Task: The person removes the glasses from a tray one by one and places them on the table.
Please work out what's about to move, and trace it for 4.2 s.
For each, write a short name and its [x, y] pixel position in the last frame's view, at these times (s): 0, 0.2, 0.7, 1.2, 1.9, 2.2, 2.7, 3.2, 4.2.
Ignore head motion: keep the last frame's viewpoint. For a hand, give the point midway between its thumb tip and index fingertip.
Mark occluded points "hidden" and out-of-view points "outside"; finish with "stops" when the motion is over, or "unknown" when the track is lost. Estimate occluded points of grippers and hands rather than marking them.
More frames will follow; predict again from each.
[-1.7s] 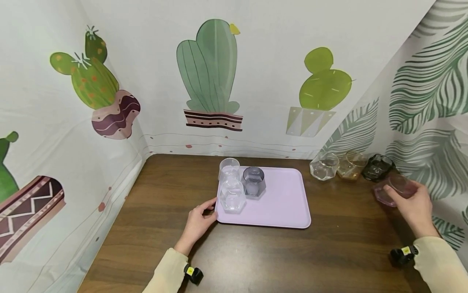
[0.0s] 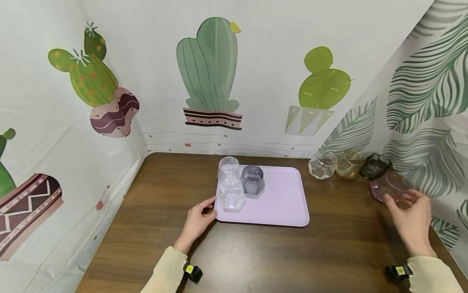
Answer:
right hand: [403, 194] [393, 195] [373, 195] [346, 194] [307, 192] [293, 189] [273, 184] [259, 178] [255, 177]

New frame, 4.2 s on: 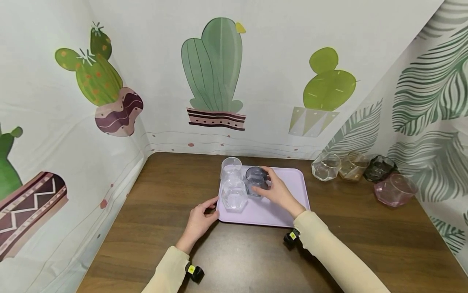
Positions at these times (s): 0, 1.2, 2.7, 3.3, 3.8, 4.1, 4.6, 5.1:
smoky gray glass: [256, 181] [278, 192] [336, 198] [357, 197] [365, 193] [364, 191] stops
right hand: [258, 178] [281, 189] [342, 196] [364, 195] [373, 192] [373, 189] [375, 187] [375, 186]

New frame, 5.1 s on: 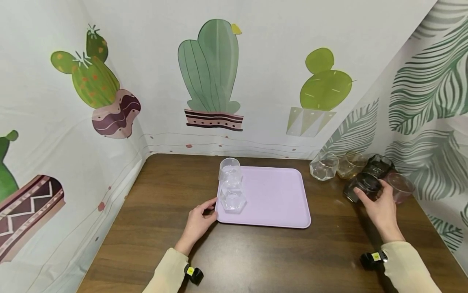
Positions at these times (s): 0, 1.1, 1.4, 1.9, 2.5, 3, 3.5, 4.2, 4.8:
right hand: [372, 185] [377, 184] [376, 186] [356, 186] [314, 186] [279, 190] [255, 192] [235, 194] [235, 194]

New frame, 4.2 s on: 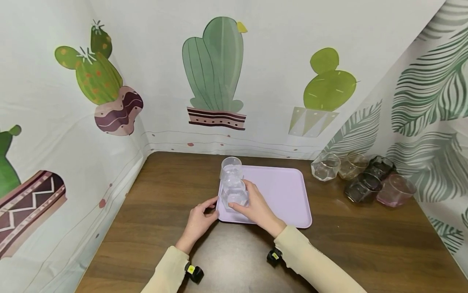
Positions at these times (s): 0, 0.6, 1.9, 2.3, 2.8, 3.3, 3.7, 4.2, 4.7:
clear faceted glass: [235, 195] [236, 195] [280, 203] [296, 202] [318, 196] [333, 192] stops
right hand: [237, 193] [237, 193] [281, 199] [300, 197] [323, 192] [338, 188] stops

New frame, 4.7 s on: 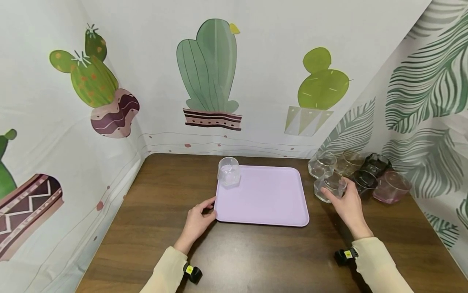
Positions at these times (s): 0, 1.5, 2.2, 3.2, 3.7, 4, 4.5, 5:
clear faceted glass: [229, 172] [229, 172] [229, 172] [229, 173] [229, 172] [230, 174] [237, 179] [255, 189]
right hand: [336, 185] [320, 172] [275, 170] [233, 167] [229, 167] [230, 169] [236, 175] [254, 183]

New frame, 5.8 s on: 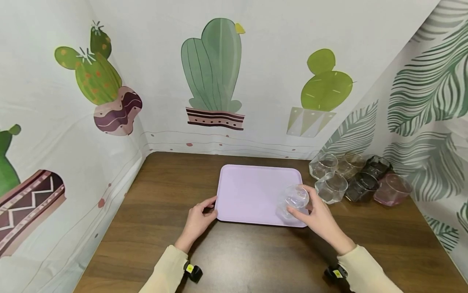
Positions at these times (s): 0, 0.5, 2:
clear faceted glass: [293, 203] [324, 210] [343, 215]
right hand: [295, 199] [328, 208] [349, 213]

